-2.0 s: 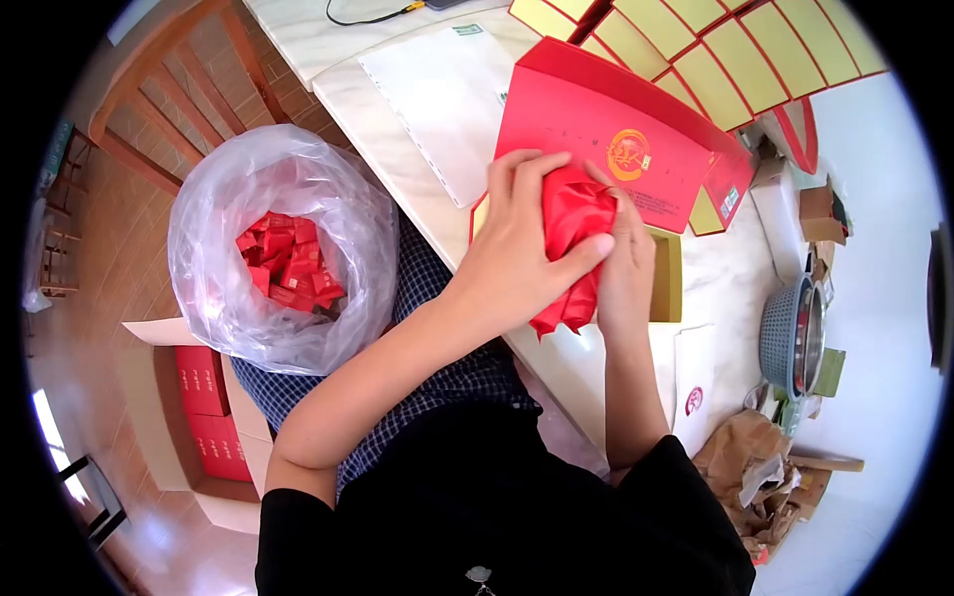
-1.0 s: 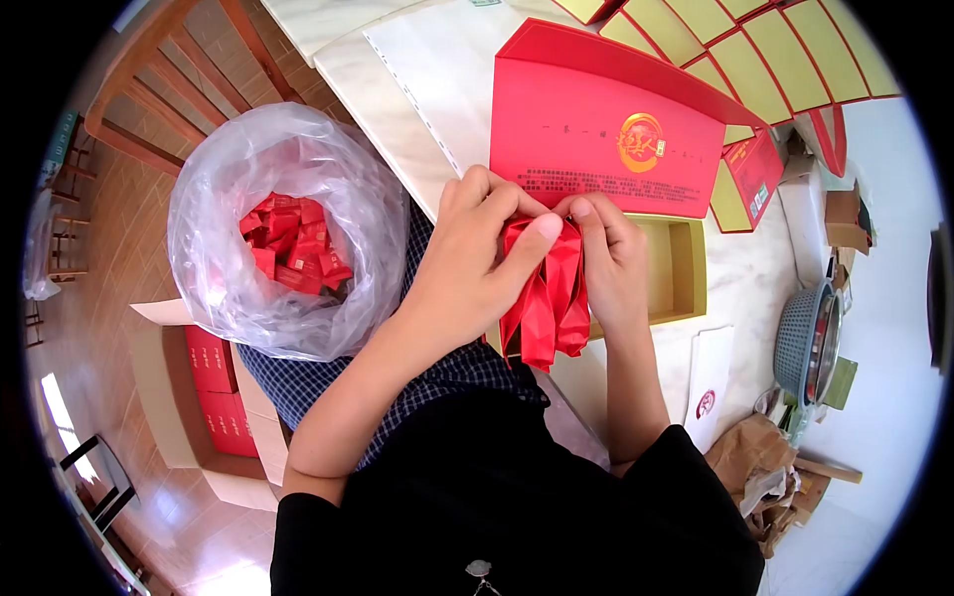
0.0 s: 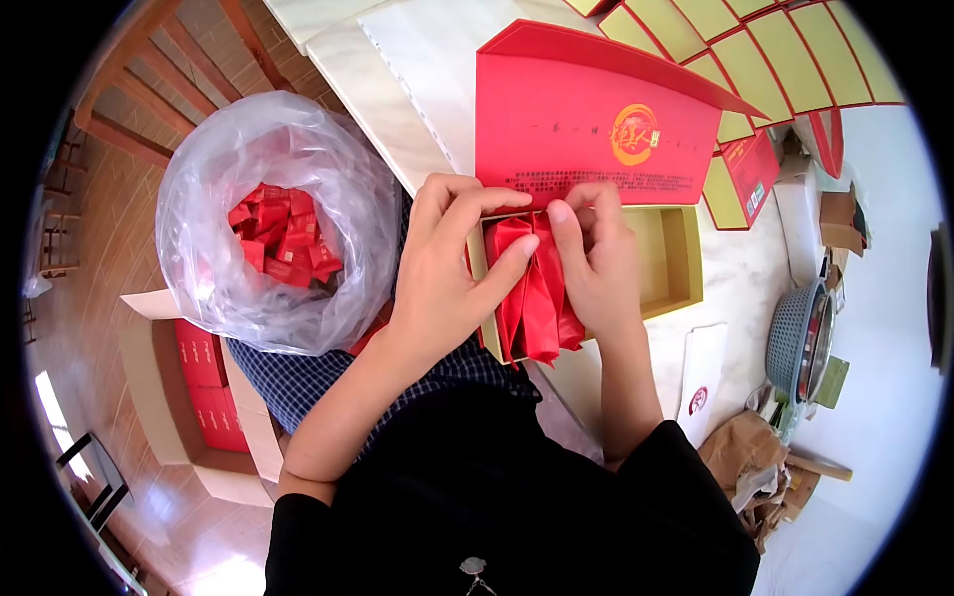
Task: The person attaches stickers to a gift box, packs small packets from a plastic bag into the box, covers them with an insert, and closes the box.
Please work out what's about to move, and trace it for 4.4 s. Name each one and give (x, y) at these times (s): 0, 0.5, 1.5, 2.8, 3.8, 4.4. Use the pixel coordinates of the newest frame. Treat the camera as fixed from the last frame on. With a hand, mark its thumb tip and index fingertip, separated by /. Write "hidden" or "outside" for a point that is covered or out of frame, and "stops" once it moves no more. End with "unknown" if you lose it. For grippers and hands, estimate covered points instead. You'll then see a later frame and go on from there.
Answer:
red gift box with gold interior: (593, 194) (593, 194) (603, 175) (551, 191) stops
bunch of red packets: (532, 288) (524, 282) (538, 216) (542, 235) stops
bunch of red packets: hidden hidden hidden (275, 302) (267, 307) (275, 332)
left hand: (523, 247)/(518, 202) (545, 303)/(467, 188) (538, 267)/(492, 183) (284, 304)/(267, 282) (254, 286)/(252, 287) (265, 311)/(259, 308)
right hand: (560, 204)/(565, 213) (570, 203)/(567, 245) (544, 173)/(567, 180) (280, 285)/(262, 270) (297, 289)/(301, 275) (332, 234)/(344, 194)

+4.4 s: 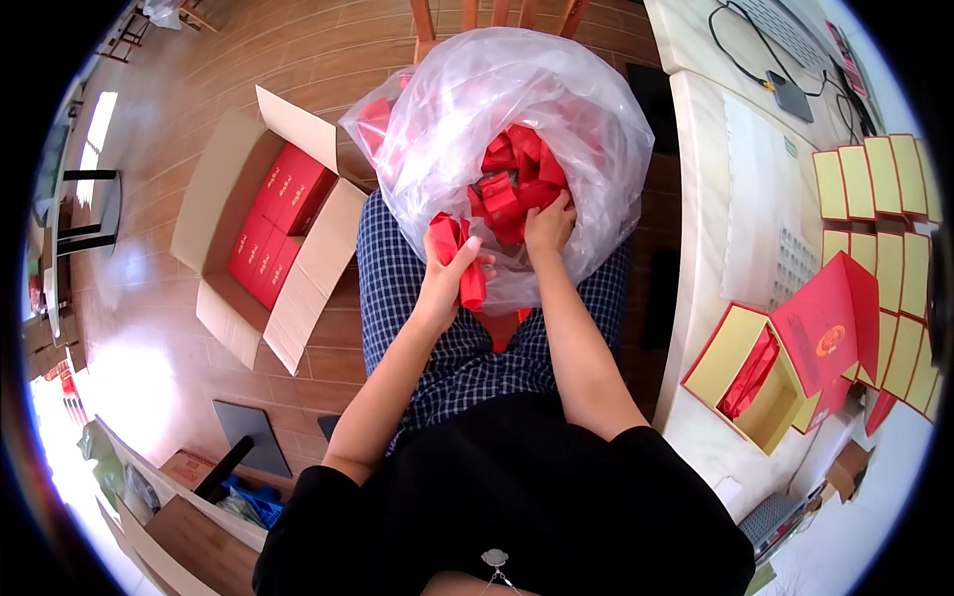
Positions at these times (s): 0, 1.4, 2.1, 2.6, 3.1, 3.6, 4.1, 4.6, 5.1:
bunch of red packets: (459, 261) (469, 252) (472, 268) (475, 287) (475, 305) (429, 291) (479, 236) (789, 420) (800, 425)
left hand: (474, 239)/(452, 224) (494, 279)/(433, 188) (474, 266)/(467, 221) (472, 267)/(482, 262) (482, 294)/(490, 279) (424, 276)/(442, 268) (483, 222)/(476, 191) (766, 440)/(804, 319) (808, 416)/(821, 363)
right hand: (535, 206)/(572, 186) (507, 250)/(512, 199) (522, 237)/(512, 216) (497, 236)/(505, 237) (484, 233)/(490, 234) (488, 230)/(494, 204) (524, 294)/(513, 230) (795, 411)/(825, 354) (818, 409)/(817, 385)

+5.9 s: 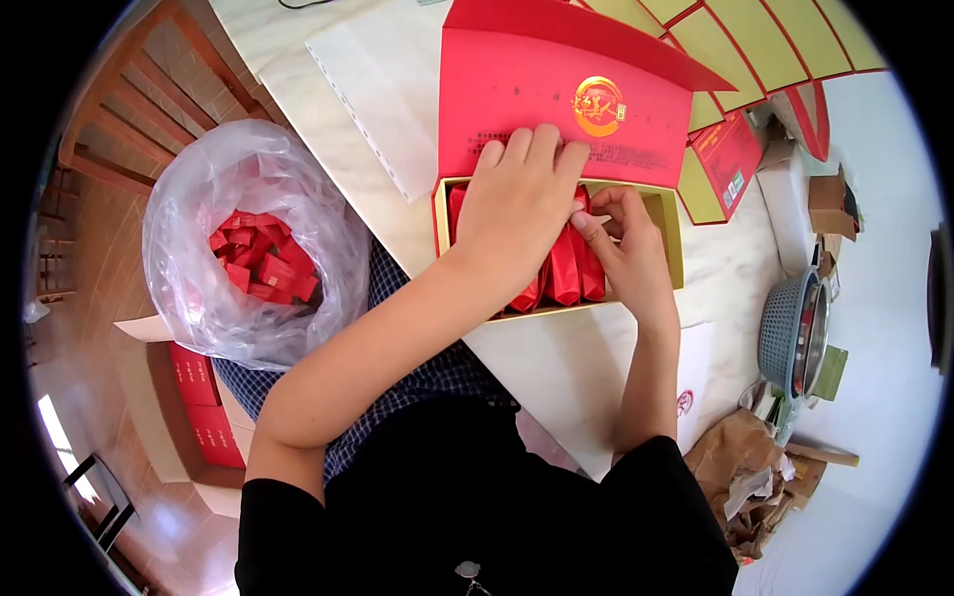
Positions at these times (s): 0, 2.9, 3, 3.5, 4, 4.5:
red gift box with gold interior: (566, 171) (434, 201) stops
bunch of red packets: (563, 261) (480, 242) stops
bunch of red packets: hidden hidden hidden (275, 246) (236, 322) (223, 340)

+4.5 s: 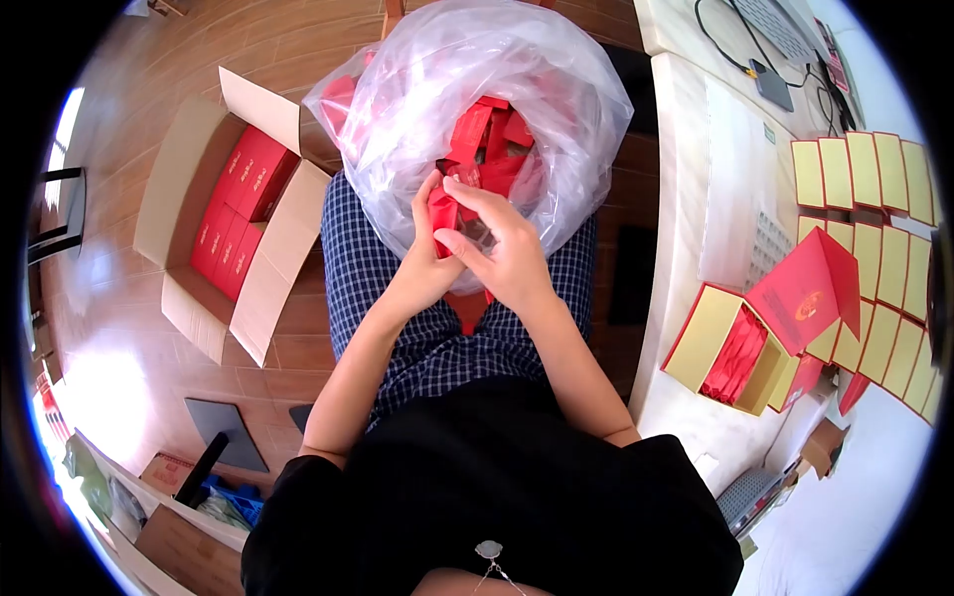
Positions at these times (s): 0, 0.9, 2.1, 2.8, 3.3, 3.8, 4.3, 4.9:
bunch of red packets: (443, 218) (402, 220) (396, 205) (380, 232) (378, 235) (438, 313) (413, 229) (437, 240)
left hand: (477, 245)/(434, 172) (439, 221)/(399, 182) (397, 179)/(376, 179) (367, 217)/(355, 197) (362, 226)/(336, 201) (431, 288)/(450, 280) (431, 223)/(403, 193) (462, 250)/(418, 180)
right hand: (444, 237)/(455, 189) (498, 154)/(507, 144) (459, 251)/(467, 243) (444, 235)/(461, 250) (436, 234)/(441, 253) (506, 166)/(510, 152) (502, 161)/(516, 153) (460, 230)/(466, 178)

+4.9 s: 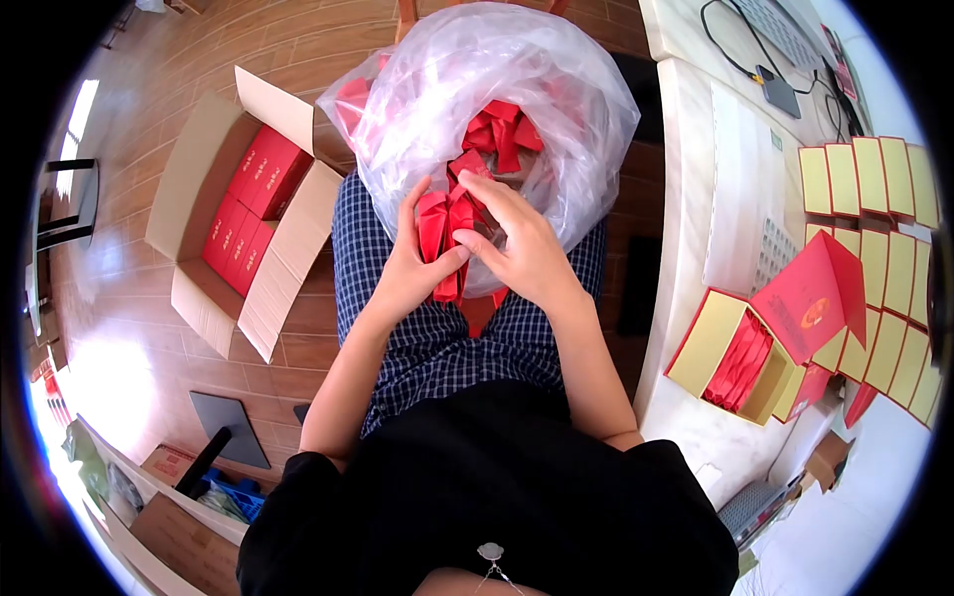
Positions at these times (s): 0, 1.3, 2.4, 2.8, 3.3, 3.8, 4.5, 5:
bunch of red packets: (444, 238) (415, 242) (379, 241) (381, 256) (381, 242) (393, 256) (532, 395) (807, 422)
left hand: (468, 248)/(427, 180) (433, 232)/(391, 196) (376, 226)/(366, 202) (380, 242)/(355, 214) (377, 230)/(366, 191) (393, 239)/(363, 193) (543, 397)/(536, 330) (823, 414)/(826, 358)
right hand: (467, 228)/(473, 178) (484, 214)/(496, 193) (463, 277)/(465, 267) (434, 270)/(471, 271) (474, 271)/(488, 261) (465, 274)/(457, 246) (555, 397)/(561, 344) (830, 410)/(830, 381)

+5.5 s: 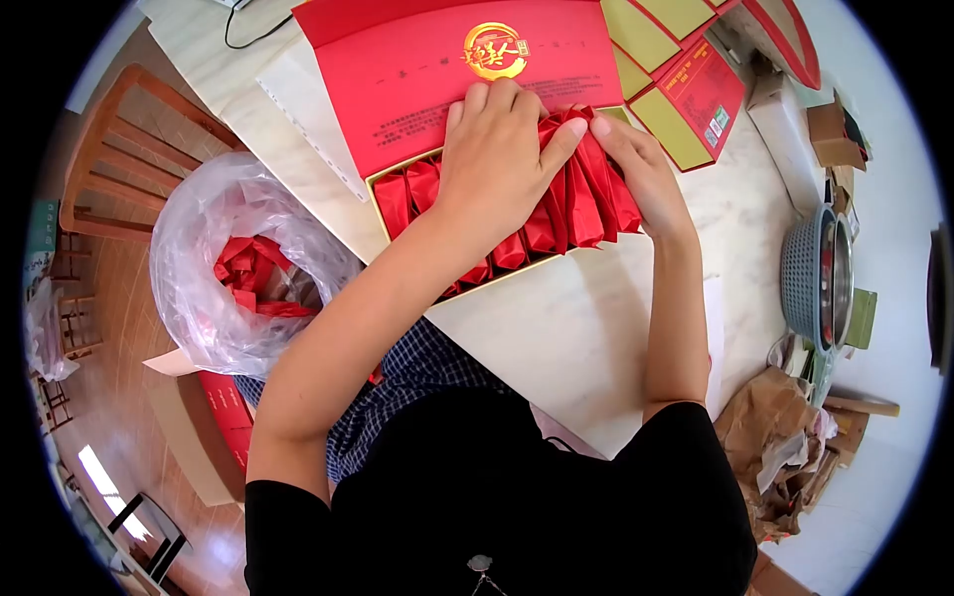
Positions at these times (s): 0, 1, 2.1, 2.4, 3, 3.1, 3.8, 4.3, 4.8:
bunch of red packets: (587, 179) (405, 230) stops
single red packet: hidden (247, 334) (247, 362) (249, 372) (211, 409) (210, 412) (198, 396) stops
left hand: (577, 133)/(534, 117) (275, 374)/(278, 367) (227, 374)/(231, 366) (238, 362)/(240, 346) (203, 396)/(208, 398) (198, 402)/(204, 403) (171, 417)/(179, 391) (165, 415)/(184, 405) (172, 406)/(188, 401)
right hand: (593, 121)/(573, 108) (281, 326)/(273, 312) (225, 349)/(229, 342) (212, 344)/(214, 338) (234, 415)/(227, 410) (233, 412)/(228, 409) (221, 399)/(214, 379) (226, 401)/(220, 401) (222, 412)/(218, 403)

